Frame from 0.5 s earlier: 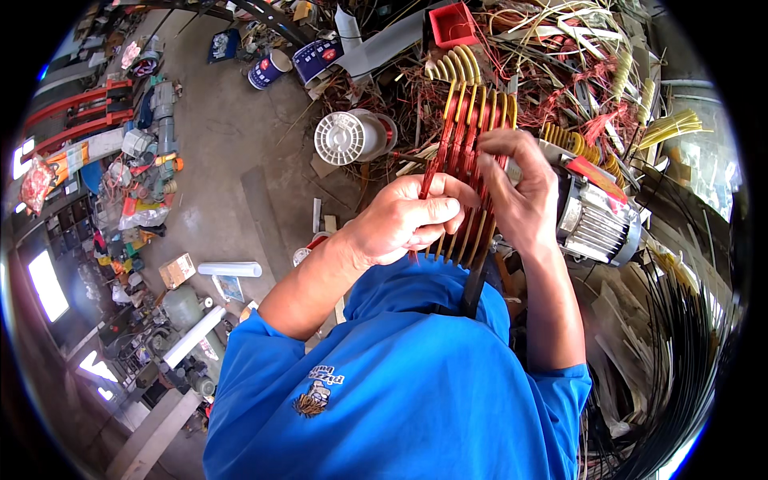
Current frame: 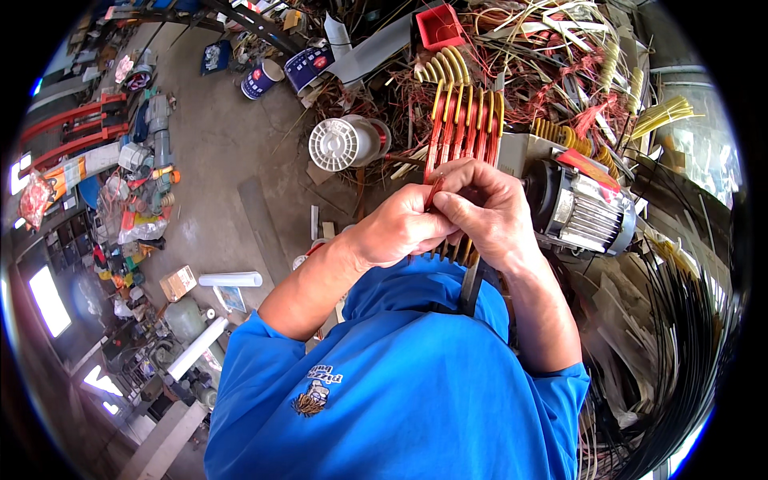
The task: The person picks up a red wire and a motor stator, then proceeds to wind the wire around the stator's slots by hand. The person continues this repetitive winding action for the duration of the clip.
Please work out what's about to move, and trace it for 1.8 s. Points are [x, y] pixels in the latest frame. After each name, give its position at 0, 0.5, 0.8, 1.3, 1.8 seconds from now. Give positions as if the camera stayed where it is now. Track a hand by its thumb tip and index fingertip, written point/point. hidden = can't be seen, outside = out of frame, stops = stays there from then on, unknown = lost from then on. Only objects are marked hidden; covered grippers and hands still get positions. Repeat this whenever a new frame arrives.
red copper wire coil: [433, 192] [434, 190] [430, 205] [428, 196] [405, 190]
left hand: [451, 223]/[458, 225] [457, 212]/[474, 214] [464, 222]/[470, 200] [450, 203]/[459, 200] [436, 193]/[445, 189]
right hand: [441, 195]/[443, 199] [478, 176]/[480, 177] [537, 182]/[544, 182] [468, 263]/[478, 263] [494, 238]/[502, 236]

